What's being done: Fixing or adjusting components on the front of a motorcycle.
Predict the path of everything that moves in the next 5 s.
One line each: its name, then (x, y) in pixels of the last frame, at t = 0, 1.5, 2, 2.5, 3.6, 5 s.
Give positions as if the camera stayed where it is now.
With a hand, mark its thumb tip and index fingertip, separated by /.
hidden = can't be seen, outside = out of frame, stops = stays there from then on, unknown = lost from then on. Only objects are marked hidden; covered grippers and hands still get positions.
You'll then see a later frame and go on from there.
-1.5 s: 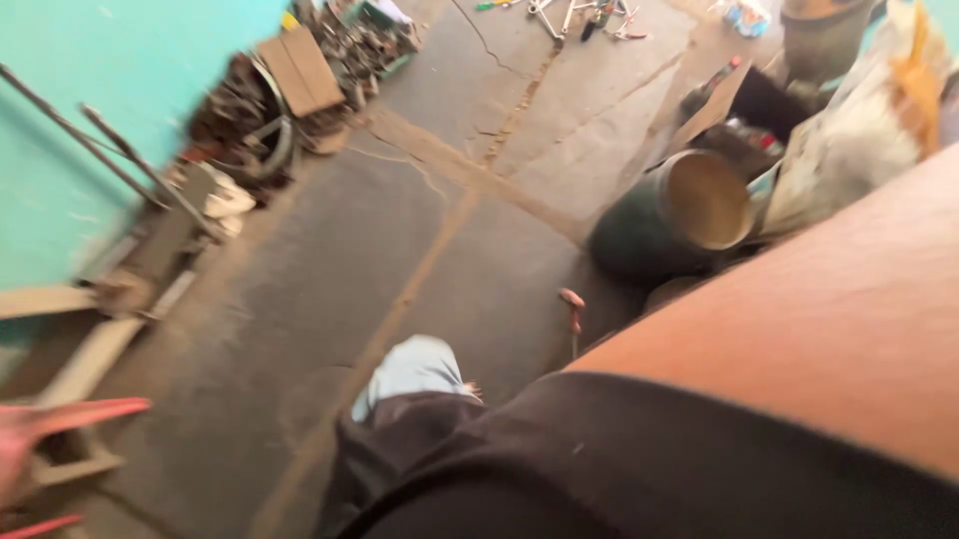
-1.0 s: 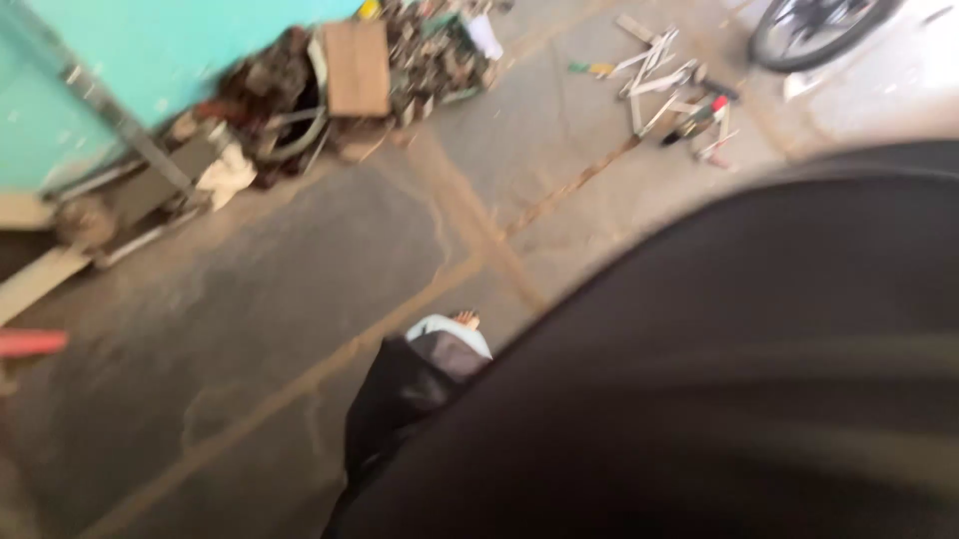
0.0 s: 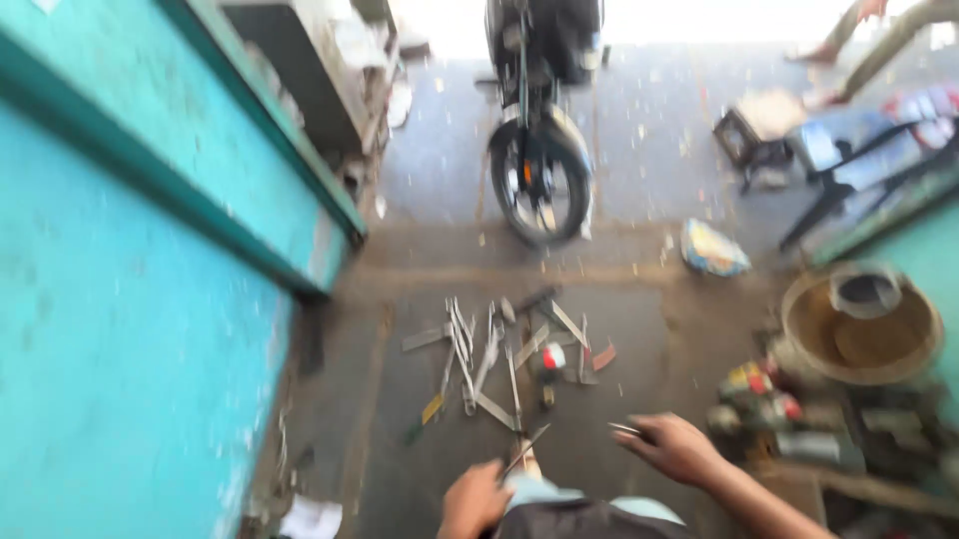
long screwdriver with red handle: (518, 457) hidden hidden outside outside outside
small thin screwdriver: (632, 433) hidden (590, 231) (566, 83) outside outside
left hand: (512, 488)/(501, 474) (426, 104)/(422, 103) outside outside outside outside
right hand: (621, 440)/(637, 438) (637, 247)/(637, 268) (587, 226)/(583, 233) (561, 78)/(569, 84) outside outside

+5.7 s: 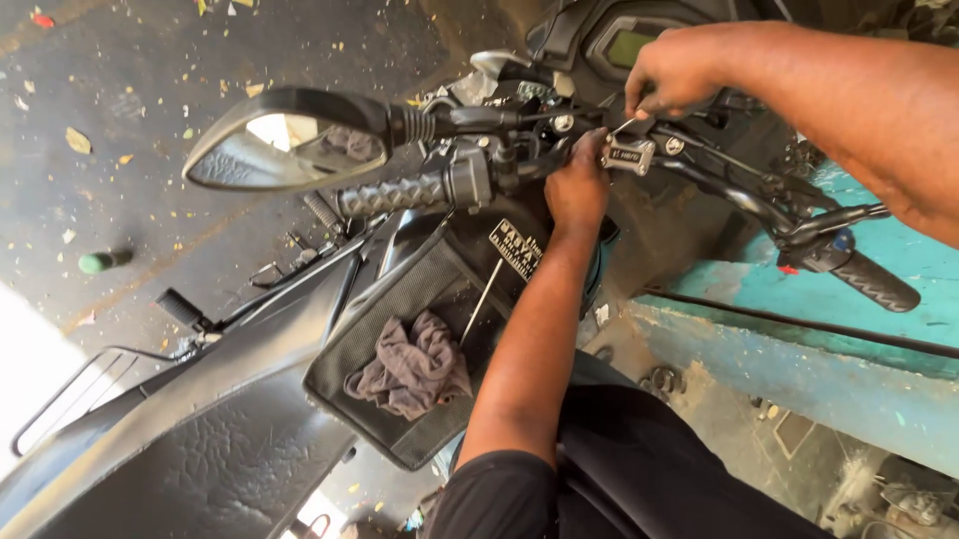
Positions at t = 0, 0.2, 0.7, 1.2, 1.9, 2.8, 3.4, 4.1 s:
left hand: (600, 150)/(601, 127) (598, 148)/(600, 128) (593, 159)/(596, 132) (602, 149)/(602, 132) (609, 153)/(605, 128) (601, 159)/(601, 134) (606, 158)/(595, 131) (622, 144)/(617, 121)
right hand: (645, 118)/(633, 114) (643, 117)/(628, 114) (636, 163)/(640, 157) (648, 162)/(638, 144) (642, 140)/(644, 120) (637, 167)/(636, 153) (628, 172)/(627, 156) (653, 148)/(642, 135)

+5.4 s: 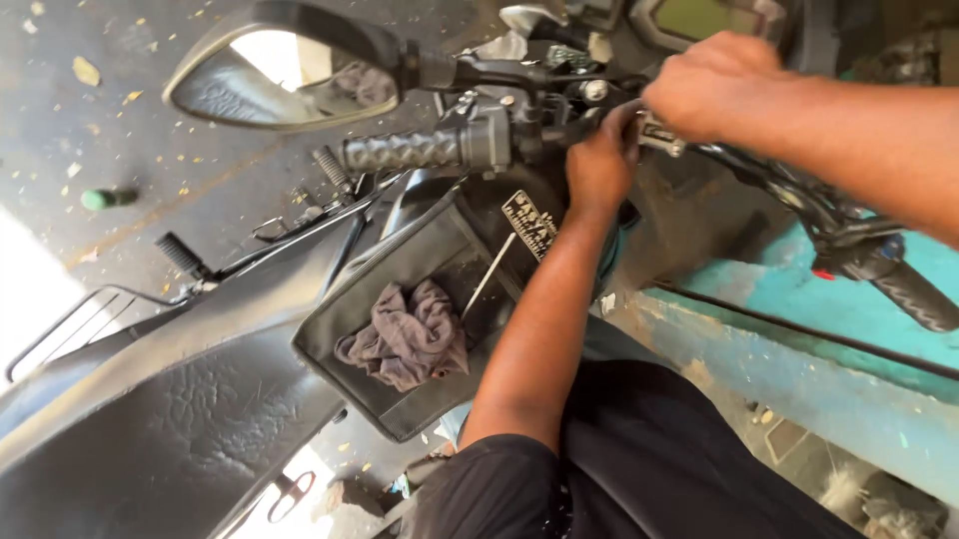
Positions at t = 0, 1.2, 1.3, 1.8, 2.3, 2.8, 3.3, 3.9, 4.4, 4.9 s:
long screwdriver with red handle: (478, 290) (478, 290) (478, 290) (478, 290) (478, 290) (478, 290) hidden hidden (501, 248) hidden
left hand: (638, 118)/(635, 95) (637, 119)/(636, 94) (636, 117)/(637, 95) (640, 121)/(635, 101) (638, 121)/(631, 110) (626, 141)/(616, 130) (514, 208)/(529, 188) (504, 222)/(520, 207) stops
right hand: (681, 112)/(680, 108) (673, 91)/(656, 92) (674, 95)/(652, 100) (679, 99)/(656, 101) (677, 100)/(670, 105) (681, 125)/(663, 115) (652, 152)/(645, 122) (656, 184)/(633, 146) (638, 159)/(644, 114) (627, 168)/(615, 137)

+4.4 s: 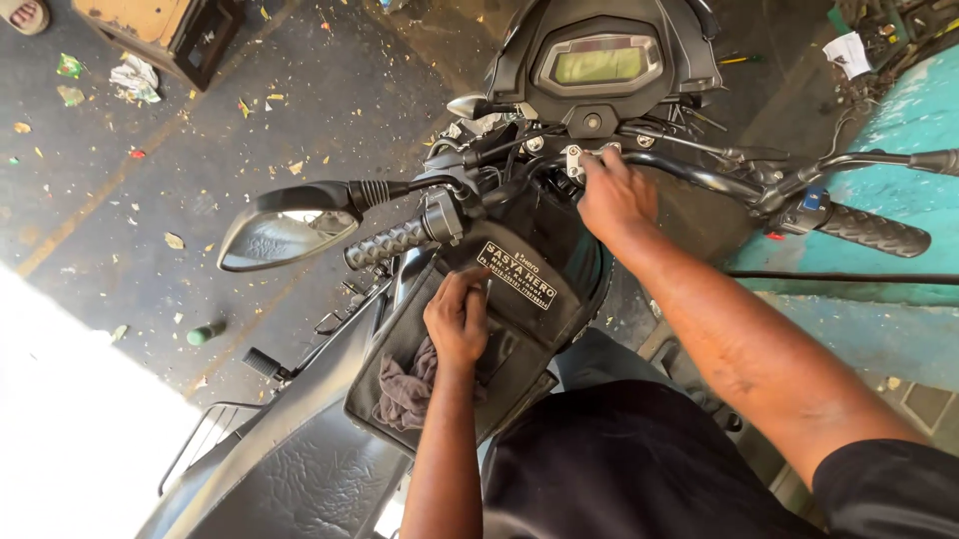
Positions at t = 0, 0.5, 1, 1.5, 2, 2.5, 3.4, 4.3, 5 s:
long screwdriver with red handle: (485, 304) hidden hidden hidden hidden hidden hidden (482, 312) (476, 331)
small thin screwdriver: hidden hidden hidden hidden hidden hidden hidden (671, 228) (618, 168)
left hand: (472, 288)/(485, 270) (472, 290)/(485, 274) (469, 292)/(482, 274) (467, 296)/(480, 280) (469, 298)/(480, 281) (468, 294)/(478, 280) (468, 294)/(480, 280) (474, 275)/(482, 266) (564, 205)/(572, 197)
right hand: (591, 192)/(582, 154) (583, 202)/(562, 181) (608, 180)/(588, 156) (607, 184)/(583, 161) (621, 176)/(620, 167) (596, 190)/(586, 162) (557, 207)/(541, 193) (680, 242)/(668, 220) (629, 186)/(625, 169)

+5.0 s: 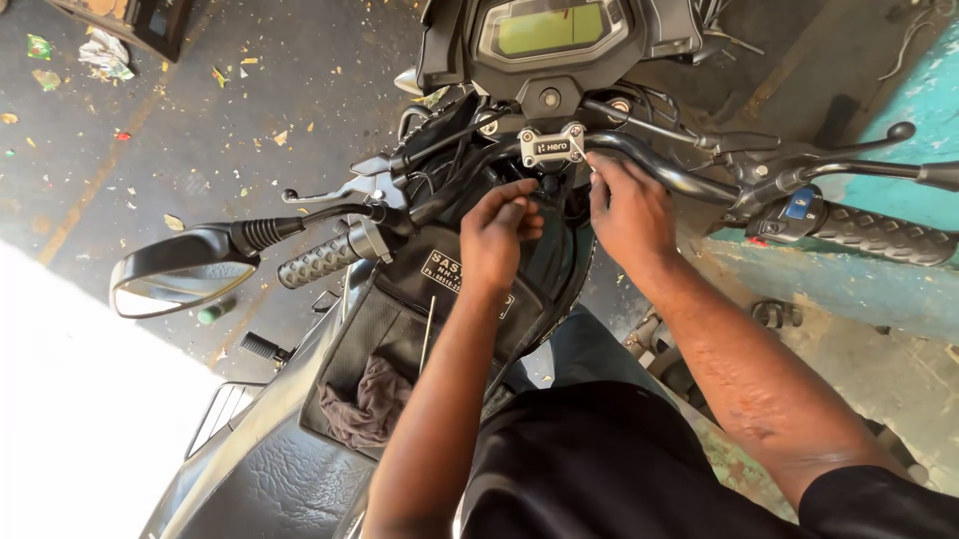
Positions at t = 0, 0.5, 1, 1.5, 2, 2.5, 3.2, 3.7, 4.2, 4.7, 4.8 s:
small thin screwdriver: (584, 157) (582, 206) (597, 187) (586, 161) hidden hidden hidden (585, 110) (600, 110) (591, 120) (590, 122)
motorcycle handlebar with mirrors and instrument panel: (551, 145) (551, 145) (558, 147) (557, 142) (566, 154) (557, 121) (555, 135) (556, 137) (548, 145) (541, 140) (541, 140)
left hand: (519, 203)/(533, 190) (552, 181)/(554, 180) (549, 145)/(542, 153) (559, 136)/(565, 123) (569, 148)/(577, 135) (563, 156)/(548, 137) (585, 135)/(549, 129) (580, 138)/(546, 128) (572, 139)/(544, 138) (560, 132)/(547, 136) (562, 131)/(547, 137)
right hand: (597, 180)/(593, 157) (593, 217)/(587, 190) (608, 220)/(602, 188) (592, 185)/(588, 154) (607, 167)/(602, 151) (612, 129)/(619, 122) (570, 118)/(568, 100) (612, 100)/(595, 94) (621, 103)/(604, 92) (626, 109)/(603, 105) (624, 112)/(601, 107)

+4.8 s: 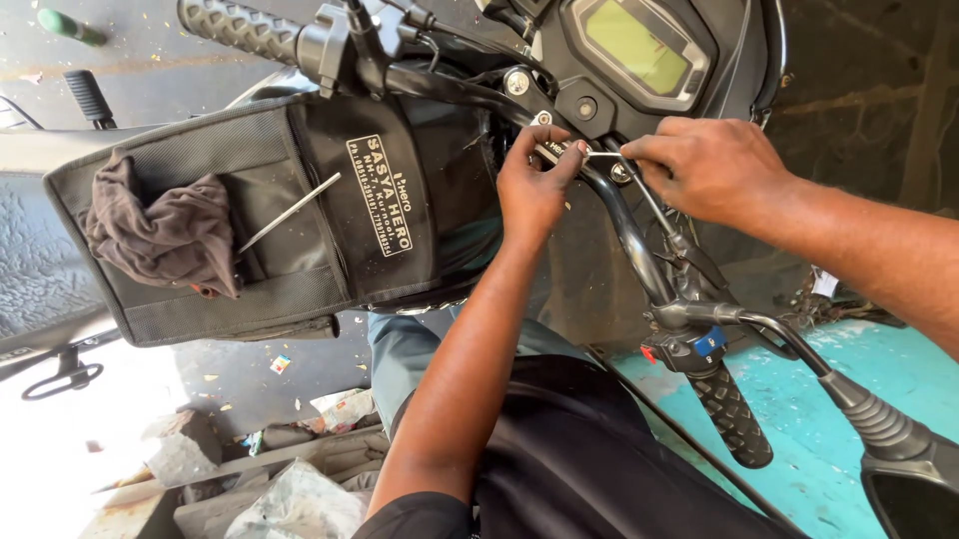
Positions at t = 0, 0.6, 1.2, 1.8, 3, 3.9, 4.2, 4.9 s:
small thin screwdriver: (611, 154) (607, 157) (603, 158) (605, 161) (597, 159) (607, 153) (604, 173) (593, 174)
motorcycle handlebar with mirrors and instrument panel: (556, 141) (552, 149) (549, 153) (546, 155) (542, 153) (542, 158) (552, 154) (565, 156)
left hand: (582, 145)/(565, 141) (579, 152)/(562, 147) (571, 154)/(561, 149) (563, 156)/(556, 151) (557, 159)/(552, 150) (552, 175)/(546, 175) (507, 207)/(528, 207) (577, 192)/(569, 184)
right hand: (642, 168)/(629, 150) (645, 169)/(627, 157) (651, 168)/(619, 151) (650, 171)/(619, 156) (644, 163)/(609, 153) (650, 166)/(623, 149) (646, 176)/(619, 161) (633, 185)/(605, 167)

